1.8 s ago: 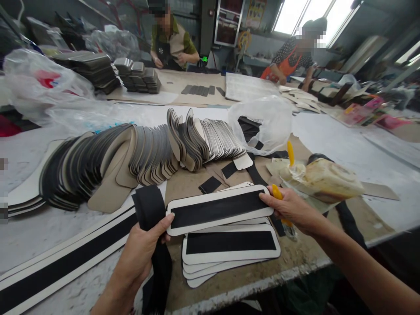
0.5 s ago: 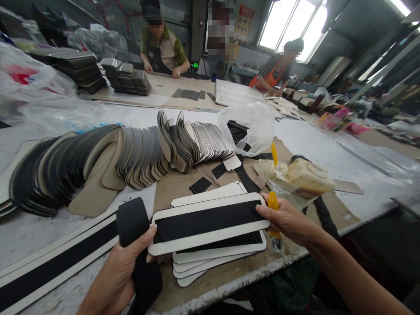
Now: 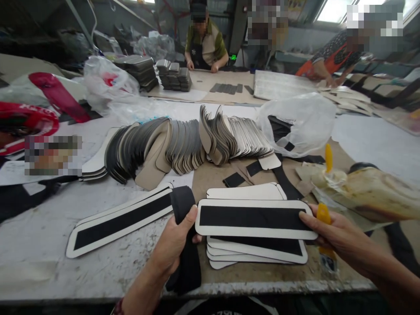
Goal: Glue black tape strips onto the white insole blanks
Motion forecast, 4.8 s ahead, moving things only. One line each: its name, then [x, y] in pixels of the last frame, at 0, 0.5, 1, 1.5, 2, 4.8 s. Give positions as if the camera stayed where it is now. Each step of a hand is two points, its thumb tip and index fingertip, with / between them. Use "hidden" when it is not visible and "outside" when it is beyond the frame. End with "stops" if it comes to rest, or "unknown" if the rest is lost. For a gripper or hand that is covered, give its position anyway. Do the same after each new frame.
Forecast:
yellow-handled glue brush: [325, 236] [317, 230] [319, 238] [323, 233] [318, 233] hidden
bundle of black tape strips: [184, 224] [197, 226] [197, 231] [191, 230] [186, 230] [197, 198]
white insole blank with black strip: [255, 219] [254, 233] [256, 232] [257, 231] [254, 232] [251, 234]
left hand: [203, 207]/[201, 218] [217, 227]/[207, 239] [215, 225]/[206, 236] [214, 227]/[206, 235] [209, 228]/[205, 226] [213, 195]/[208, 204]
right hand: [299, 215]/[308, 226] [294, 227]/[300, 236] [293, 226]/[302, 238] [299, 227]/[305, 232] [295, 227]/[300, 232] unknown

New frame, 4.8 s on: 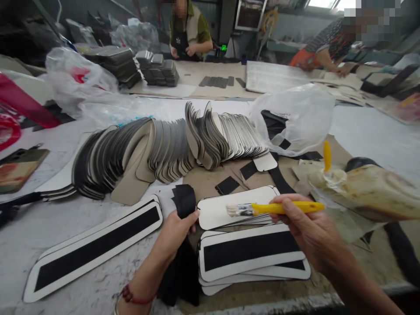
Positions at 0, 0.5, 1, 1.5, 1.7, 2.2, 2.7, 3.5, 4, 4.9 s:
yellow-handled glue brush: hidden [258, 209] [296, 201] [271, 213] [250, 219] [257, 210] [237, 217] [289, 249] [236, 254] [219, 199]
bundle of black tape strips: [184, 214] [184, 214] [183, 207] [184, 208] [183, 208] [186, 213] [183, 215] [173, 245] [180, 262] [180, 219]
black tape strip: hidden hidden hidden hidden hidden hidden hidden hidden [206, 242] [240, 217]
left hand: [202, 210]/[198, 220] [198, 213]/[196, 220] [199, 211]/[195, 224] [199, 211]/[196, 220] [198, 211]/[196, 222] [197, 213]/[196, 220] [198, 214]/[198, 216] [193, 243]/[200, 262] [218, 269]/[225, 286] [198, 218]/[196, 220]

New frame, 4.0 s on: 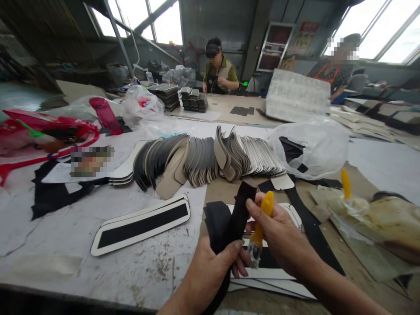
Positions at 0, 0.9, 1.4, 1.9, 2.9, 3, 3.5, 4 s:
yellow-handled glue brush: [261, 227] [241, 202] [236, 207] [273, 207] [287, 209] [287, 209] [310, 213] [331, 226]
bundle of black tape strips: [217, 233] [207, 213] [209, 211] [211, 209] [213, 206] [213, 204] [210, 206] [203, 212]
white insole blank: [282, 215] [282, 215] [282, 215] [282, 215] [282, 215] [282, 215] [282, 215] [263, 215]
black tape strip: [239, 217] [259, 218] [261, 223] [254, 216] [253, 215] [253, 216] [253, 214] [262, 218]
left hand: [246, 238]/[249, 258] [223, 215]/[220, 217] [222, 214]/[221, 219] [225, 213]/[221, 223] [231, 210]/[221, 226] [230, 211]/[221, 225] [227, 211]/[218, 226] [220, 214]/[212, 228]
right hand: [245, 201]/[251, 209] [235, 212]/[241, 213] [233, 215]/[236, 217] [266, 217]/[274, 218] [281, 214]/[287, 216] [281, 215]/[288, 215] [301, 210]/[305, 220] [308, 207]/[322, 225]

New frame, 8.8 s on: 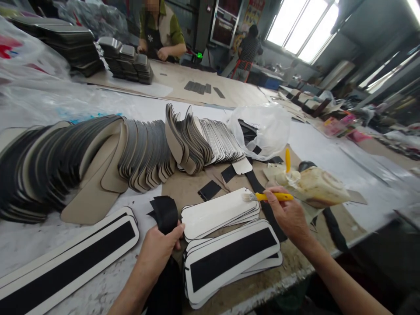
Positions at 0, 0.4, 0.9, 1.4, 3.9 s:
yellow-handled glue brush: [268, 197] [236, 213] [277, 198] [252, 203] [277, 161]
bundle of black tape strips: [165, 220] [166, 221] [166, 221] [138, 237] [155, 248]
left hand: [185, 223]/[181, 234] [185, 223]/[181, 233] [186, 223]/[182, 232] [162, 227]/[166, 237] [187, 256]/[184, 267]
right hand: [267, 193]/[266, 195] [242, 205]/[237, 210] [277, 195]/[275, 196] [246, 197]/[240, 206] [246, 179]/[248, 178]

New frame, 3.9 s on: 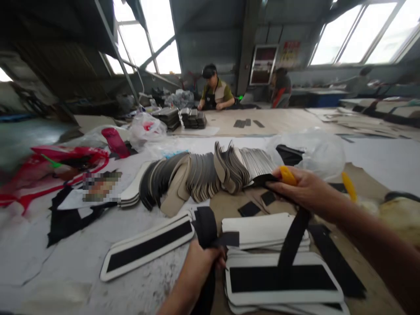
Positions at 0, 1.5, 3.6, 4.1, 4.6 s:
yellow-handled glue brush: [289, 178] [233, 225] stops
bundle of black tape strips: [206, 233] [209, 226] hidden [212, 221] [205, 218]
black tape strip: [297, 227] [259, 237] [233, 232] [238, 235] [234, 232]
left hand: [226, 245]/[223, 255] [225, 229]/[221, 232] unknown
right hand: [263, 189]/[270, 191] [237, 235]/[236, 234] [240, 237]/[236, 232] [240, 238]/[238, 230] [239, 239]/[236, 228]

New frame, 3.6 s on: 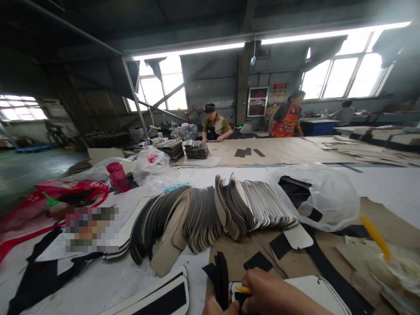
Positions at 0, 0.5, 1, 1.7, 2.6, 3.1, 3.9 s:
yellow-handled glue brush: [245, 290] [246, 290] [242, 289] [282, 267] [315, 268] [315, 265] outside
bundle of black tape strips: hidden [213, 283] [204, 281] [189, 277] [194, 285] [195, 282] [197, 295]
white insole blank: [292, 296] [292, 296] [292, 296] [254, 283] [259, 285] [257, 287] [274, 288]
black tape strip: [241, 299] [248, 308] [241, 305] [250, 282] [260, 286] [258, 288] [274, 289]
right hand: [251, 311]/[245, 299] [250, 314]/[247, 299] outside/[244, 296] [282, 286]/[283, 285] [299, 277]/[314, 284] [301, 276]/[313, 281] [323, 274]/[351, 301]

